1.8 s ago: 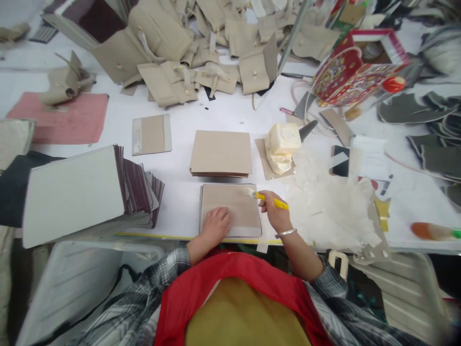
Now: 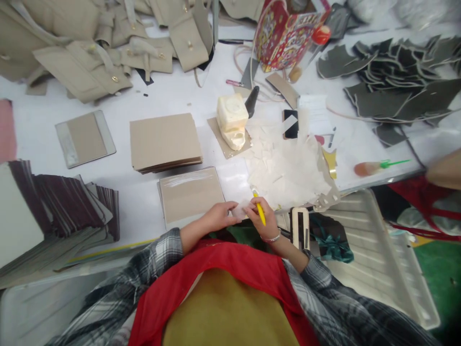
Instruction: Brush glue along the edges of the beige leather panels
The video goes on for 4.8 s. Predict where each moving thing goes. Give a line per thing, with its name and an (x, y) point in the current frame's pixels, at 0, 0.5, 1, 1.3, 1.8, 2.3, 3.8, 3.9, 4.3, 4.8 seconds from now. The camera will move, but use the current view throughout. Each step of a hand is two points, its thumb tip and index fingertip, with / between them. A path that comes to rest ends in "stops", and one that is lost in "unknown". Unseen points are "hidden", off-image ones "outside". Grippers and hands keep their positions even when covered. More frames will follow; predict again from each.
yellow glue brush: (259, 208) (225, 178) (215, 169) (215, 168) (215, 170) (237, 167) (242, 184) (247, 175) (169, 195) (183, 176)
translucent white strip: (241, 210) (192, 185) (187, 176) (187, 177) (188, 177) (189, 177) hidden hidden hidden hidden
left hand: (240, 221)/(240, 211) (176, 191)/(173, 198) (167, 181)/(165, 189) (167, 181)/(164, 189) (168, 182)/(165, 190) (115, 212)/(83, 208) (213, 228)/(212, 209) (206, 226)/(204, 209) (201, 222)/(202, 210) (199, 222)/(203, 210)
right hand: (247, 209)/(251, 206) (214, 179)/(219, 174) (206, 170)/(211, 165) (206, 170)/(211, 165) (207, 171)/(211, 166) (224, 170)/(229, 164) (233, 188)/(233, 179) (242, 175)/(238, 169) (160, 201)/(166, 201) (175, 173)/(179, 176)

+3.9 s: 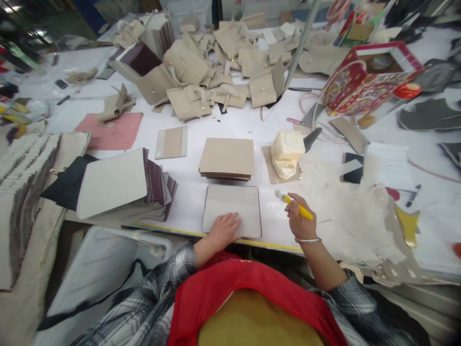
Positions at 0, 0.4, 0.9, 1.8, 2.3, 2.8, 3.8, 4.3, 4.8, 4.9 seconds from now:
yellow glue brush: (294, 204) (221, 199) (232, 187) (270, 162) (228, 133) (254, 159) (279, 213) (264, 206) stops
beige leather panel: (227, 156) (227, 156) (227, 156) (227, 156) (227, 156) (227, 156) (239, 204) (231, 207) stops
grey dark-edged panel: (232, 210) (232, 233) stops
left hand: (239, 239)/(241, 222) (235, 233)/(238, 223) (233, 233)/(238, 224) (239, 193)/(241, 182) (238, 182)/(240, 171) (239, 176)/(238, 170) (211, 213)/(210, 210) (205, 214)/(204, 221) stops
right hand: (290, 202)/(286, 196) (214, 201)/(216, 204) (227, 184)/(229, 187) (259, 158)/(256, 161) (224, 132)/(224, 138) (249, 160)/(250, 158) (268, 214)/(269, 212) (254, 210)/(256, 209) stops

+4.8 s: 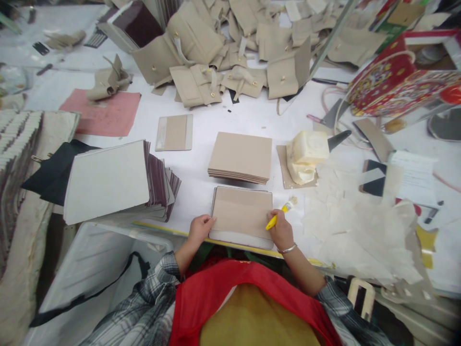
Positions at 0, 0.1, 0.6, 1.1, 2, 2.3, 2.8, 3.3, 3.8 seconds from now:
yellow glue brush: (279, 214) (278, 214) (278, 215) (278, 213) (277, 211) (298, 210) (265, 199) (359, 244) (354, 234)
left hand: (214, 218)/(212, 226) (215, 217)/(212, 226) (217, 219)/(213, 226) (216, 218)/(212, 225) (216, 220)/(207, 222) (233, 223)/(233, 214) (241, 225)/(240, 215) stops
right hand: (269, 216)/(270, 214) (269, 216)/(270, 214) (270, 215)/(270, 214) (269, 215)/(270, 213) (267, 214)/(274, 211) (295, 204)/(289, 202) (262, 195)/(260, 196) (349, 242)/(350, 238) (347, 234)/(345, 229)

